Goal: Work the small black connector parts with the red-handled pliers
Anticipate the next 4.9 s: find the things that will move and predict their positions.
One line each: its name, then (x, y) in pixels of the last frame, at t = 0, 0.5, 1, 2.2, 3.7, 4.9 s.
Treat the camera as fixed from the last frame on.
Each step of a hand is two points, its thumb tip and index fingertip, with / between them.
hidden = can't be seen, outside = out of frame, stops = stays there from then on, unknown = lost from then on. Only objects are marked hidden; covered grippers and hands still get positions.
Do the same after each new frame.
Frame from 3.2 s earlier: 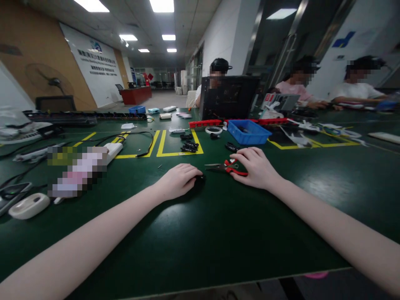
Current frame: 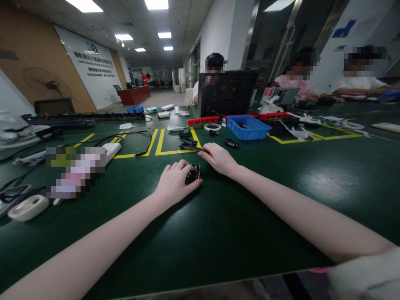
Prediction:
red-handled needle-nose pliers: (200, 150) (200, 162) (200, 165) stops
left hand: (200, 179)/(195, 170) (193, 179)/(197, 174) (191, 178)/(191, 173) (190, 176)/(187, 172) (190, 176)/(192, 168) (196, 180)/(192, 166)
right hand: (199, 151)/(203, 156) (197, 161)/(203, 162) (198, 162)/(203, 163) stops

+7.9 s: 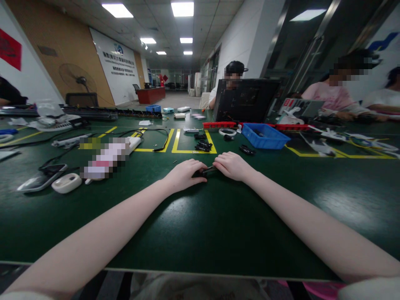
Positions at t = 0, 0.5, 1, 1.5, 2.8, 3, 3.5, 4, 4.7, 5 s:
left hand: (206, 180)/(207, 171) (205, 179)/(210, 164) (205, 177)/(205, 172) (205, 178)/(207, 171) (206, 180)/(205, 175) (207, 180)/(208, 173) (206, 180)/(203, 173) (205, 179)/(202, 174) stops

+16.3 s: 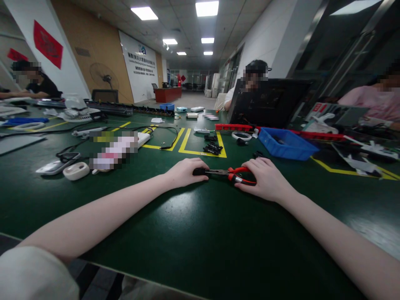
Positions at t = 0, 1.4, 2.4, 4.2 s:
left hand: (207, 178)/(209, 170) (207, 178)/(212, 171) (207, 175)/(213, 170) (226, 267)/(231, 258)

